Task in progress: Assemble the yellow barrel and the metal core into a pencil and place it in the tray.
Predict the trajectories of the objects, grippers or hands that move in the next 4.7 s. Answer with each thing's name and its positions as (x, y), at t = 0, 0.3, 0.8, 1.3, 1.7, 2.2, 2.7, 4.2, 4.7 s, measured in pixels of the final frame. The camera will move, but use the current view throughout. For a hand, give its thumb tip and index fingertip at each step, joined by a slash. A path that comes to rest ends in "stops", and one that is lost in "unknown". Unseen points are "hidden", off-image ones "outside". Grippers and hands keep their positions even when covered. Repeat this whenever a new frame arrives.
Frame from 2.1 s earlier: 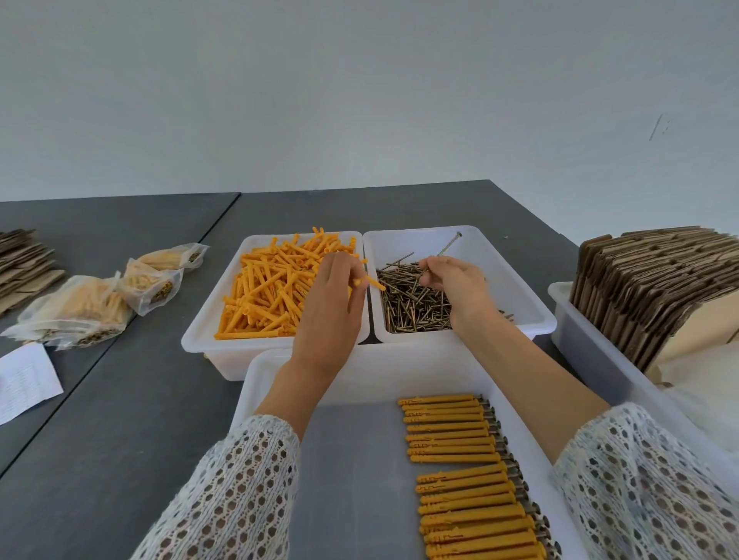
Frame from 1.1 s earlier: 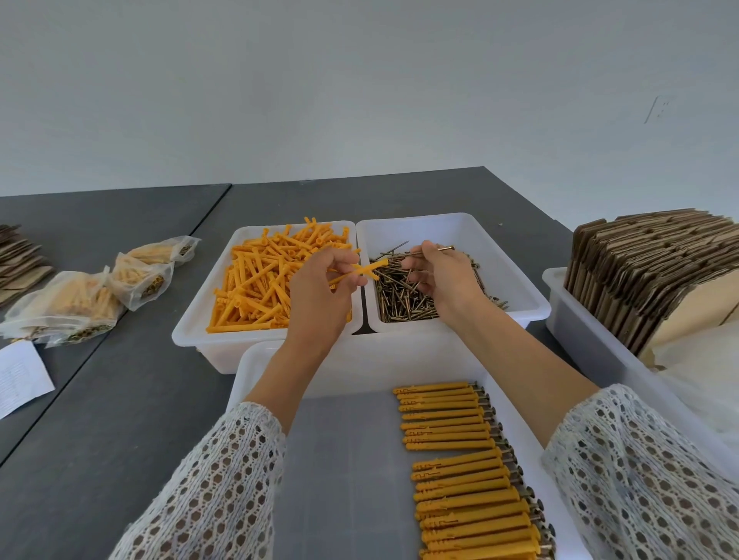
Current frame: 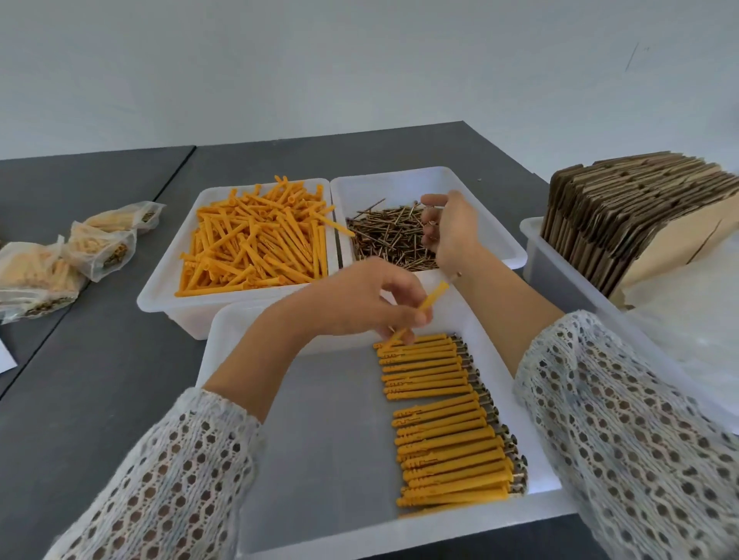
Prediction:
yellow plastic barrel: (418, 312) (464, 420) hidden hidden hidden hidden hidden hidden hidden
metal screw core: (454, 279) (497, 407) hidden hidden hidden hidden hidden hidden hidden
yellow plastic barrel: hidden hidden hidden hidden hidden hidden (344, 230) (344, 292) (364, 267)
metal screw core: hidden hidden hidden hidden hidden (412, 193) (412, 195) (359, 223) (357, 228)
left hand: (426, 315)/(426, 318) (466, 428)/(461, 410) (468, 404)/(472, 405) (287, 255)/(301, 252) (285, 261)/(300, 263) (292, 217)/(306, 215) (336, 239)/(349, 221) (340, 250)/(351, 231) (342, 253)/(350, 232)
right hand: (449, 200)/(419, 203) (434, 216)/(415, 208) (428, 217)/(407, 212) (372, 266)/(374, 272) (390, 247)/(401, 258) (407, 202)/(404, 183) (403, 204)/(425, 180) (360, 217)/(359, 229) (350, 222)/(356, 244)

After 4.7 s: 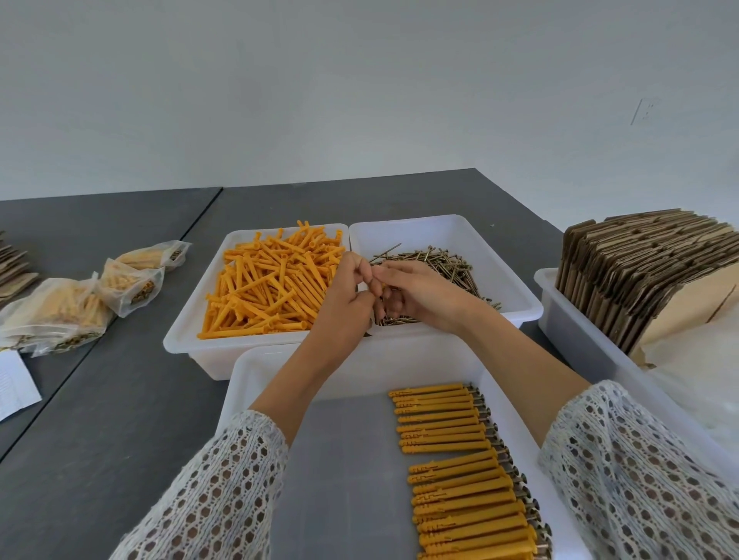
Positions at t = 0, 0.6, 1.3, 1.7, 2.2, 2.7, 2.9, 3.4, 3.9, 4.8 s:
yellow plastic barrel: (383, 316) (408, 286) hidden hidden hidden hidden hidden hidden hidden hidden
metal screw core: (376, 277) (423, 275) hidden hidden hidden hidden hidden hidden hidden hidden
yellow plastic barrel: hidden hidden hidden hidden hidden hidden hidden (342, 276) (349, 277) (448, 447)
metal screw core: hidden hidden hidden hidden hidden hidden hidden (415, 252) (368, 267) (497, 443)
left hand: (361, 300)/(370, 282) (401, 289)/(408, 293) (501, 453)/(485, 446) (509, 455)/(495, 453) (342, 279)/(351, 282) (289, 298)/(298, 284) (290, 279)/(301, 262) (339, 277)/(339, 273) (345, 281)/(346, 274) (484, 407)/(498, 410)
right hand: (370, 271)/(375, 292) (425, 234)/(398, 260) (419, 258)/(412, 260) (417, 259)/(410, 260) (404, 282)/(402, 279) (423, 306)/(420, 305) (420, 292)/(414, 294) (420, 249)/(421, 242) (381, 240)/(368, 261) (453, 269)/(438, 263)

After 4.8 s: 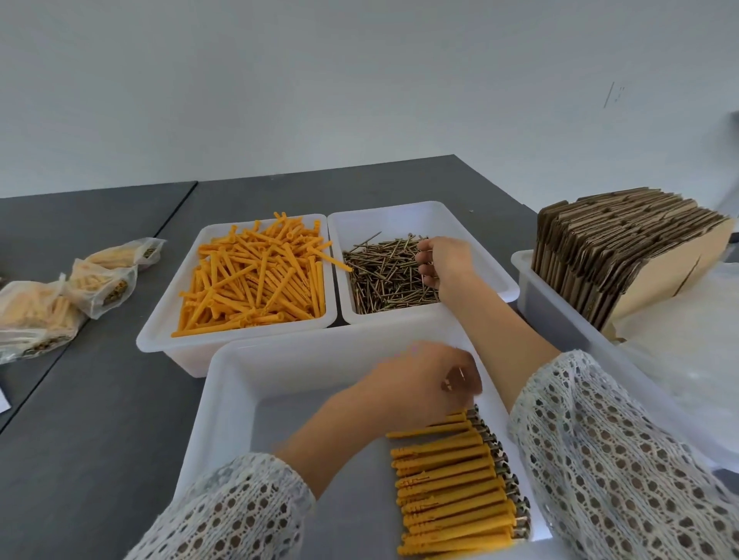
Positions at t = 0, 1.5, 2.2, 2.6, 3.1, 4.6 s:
yellow plastic barrel: hidden (347, 256) (343, 263) (345, 267) (345, 268) (454, 427)
metal screw core: hidden hidden (390, 234) (406, 236) (398, 238) (484, 422)
left hand: (464, 389)/(477, 391) (325, 265)/(332, 269) (325, 270)/(331, 271) (327, 272)/(331, 273) (328, 273)/(331, 272) (432, 424)/(428, 421)
right hand: (432, 256)/(417, 250) (411, 259)/(401, 269) (406, 216)/(387, 232) (429, 225)/(402, 234) (421, 223)/(396, 234) (443, 255)/(423, 248)

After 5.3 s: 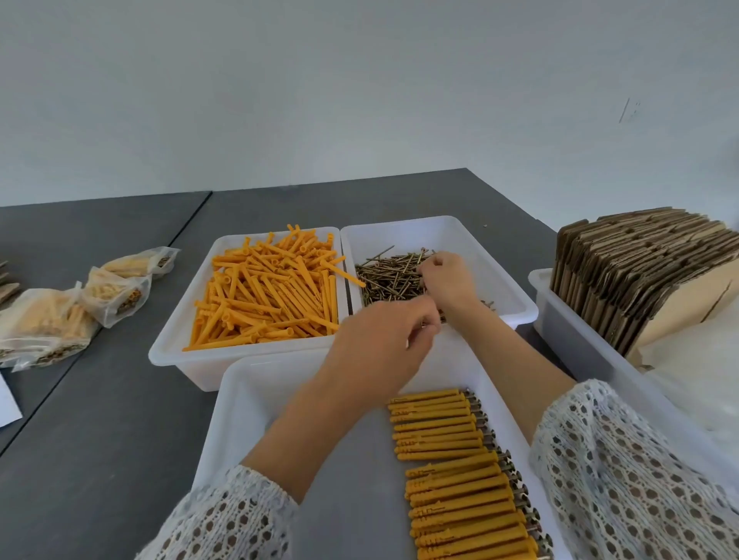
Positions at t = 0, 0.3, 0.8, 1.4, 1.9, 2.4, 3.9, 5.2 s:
yellow plastic barrel: hidden hidden hidden (369, 288) (358, 289) (365, 270) (476, 443) hidden
metal screw core: hidden hidden hidden hidden (421, 244) (388, 250) (494, 437) hidden
left hand: (431, 322)/(435, 333) (311, 316)/(324, 312) (314, 275)/(328, 270) (363, 291)/(365, 287) (352, 290)/(353, 289) (363, 273)/(365, 269) (480, 438)/(474, 427) (319, 308)/(317, 295)
right hand: (431, 266)/(424, 280) (404, 306)/(411, 281) (421, 309)/(419, 317) (394, 310)/(399, 318) (417, 241)/(404, 250) (411, 234)/(391, 253) (441, 269)/(420, 265) (406, 313)/(413, 320)

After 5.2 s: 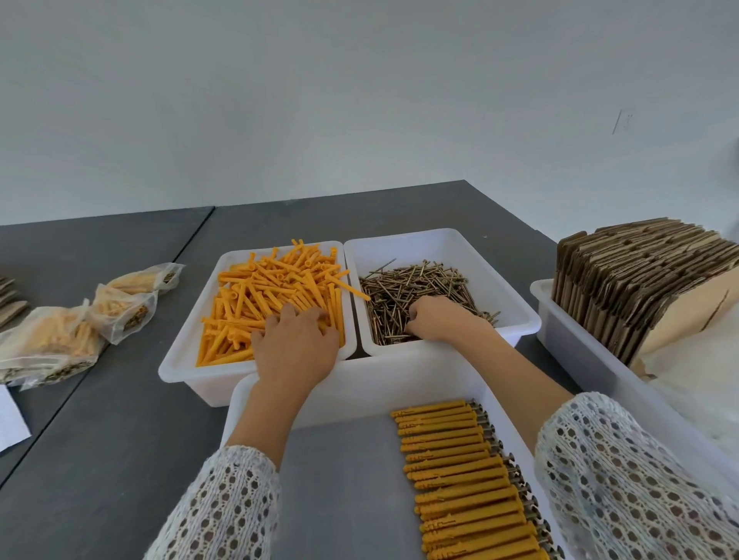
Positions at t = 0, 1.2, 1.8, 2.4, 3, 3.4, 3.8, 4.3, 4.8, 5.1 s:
yellow plastic barrel: hidden (347, 292) (347, 296) (371, 350) (372, 350) (391, 344) (429, 398) (477, 466) hidden hidden
metal screw core: hidden (412, 279) (423, 270) (408, 265) (385, 280) (403, 289) (498, 418) (504, 445) hidden hidden
metal screw core: hidden hidden hidden (414, 287) (397, 308) (435, 277) (450, 272) (445, 272) (440, 269) (450, 271)
left hand: (325, 322)/(323, 309) (328, 294)/(331, 297) (345, 289)/(348, 289) (385, 301)/(388, 335) (383, 302)/(388, 329) (401, 293)/(408, 319) (500, 417)/(472, 417) (506, 449)/(481, 442) (488, 365)/(469, 378) (316, 325)/(309, 324)
right hand: (410, 325)/(418, 332) (406, 283)/(411, 294) (420, 266)/(415, 273) (401, 265)/(398, 271) (379, 284)/(375, 293) (425, 273)/(423, 276) (439, 270)/(434, 273) (436, 271)/(432, 275) (434, 271)/(429, 278) (442, 270)/(427, 278)

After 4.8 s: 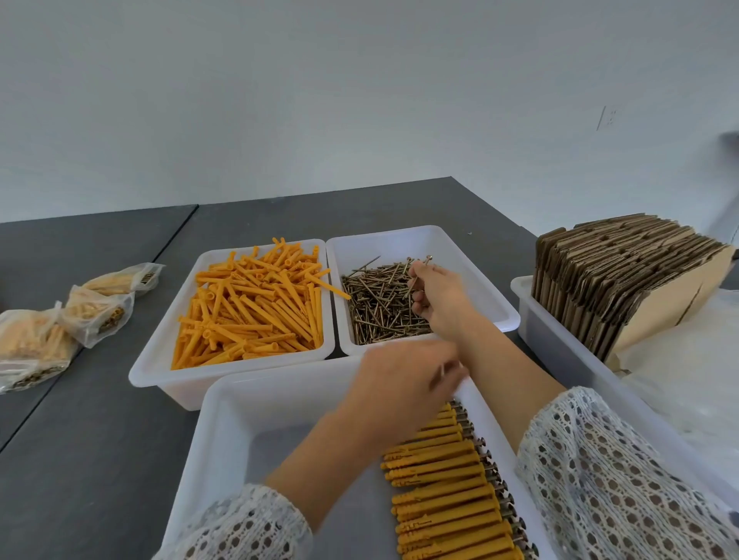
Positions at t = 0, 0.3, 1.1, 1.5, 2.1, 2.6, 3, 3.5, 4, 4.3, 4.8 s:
yellow plastic barrel: (330, 288) (330, 288) hidden hidden (369, 289) (368, 287) (357, 282) (425, 378) hidden hidden hidden
metal screw core: (420, 267) (431, 268) (426, 266) (425, 266) (422, 273) (423, 273) (383, 268) (452, 374) hidden hidden hidden
left hand: (464, 364)/(446, 377) (293, 325)/(287, 325) (349, 285)/(349, 263) (328, 287)/(322, 284) (353, 289)/(360, 283) (349, 287)/(354, 286) (345, 287)/(347, 293) (414, 381)/(413, 397) (440, 425)/(429, 427) (449, 430)/(440, 425) (447, 370)/(461, 379)
right hand: (415, 269)/(410, 276) (423, 267)/(408, 275) (420, 267)/(405, 276) (421, 267)/(404, 277) (414, 261)/(427, 257) (430, 261)/(450, 259) (397, 245)/(379, 269) (443, 266)/(423, 266) (429, 268)/(413, 269) (427, 271)/(411, 270) (410, 281)/(395, 286)

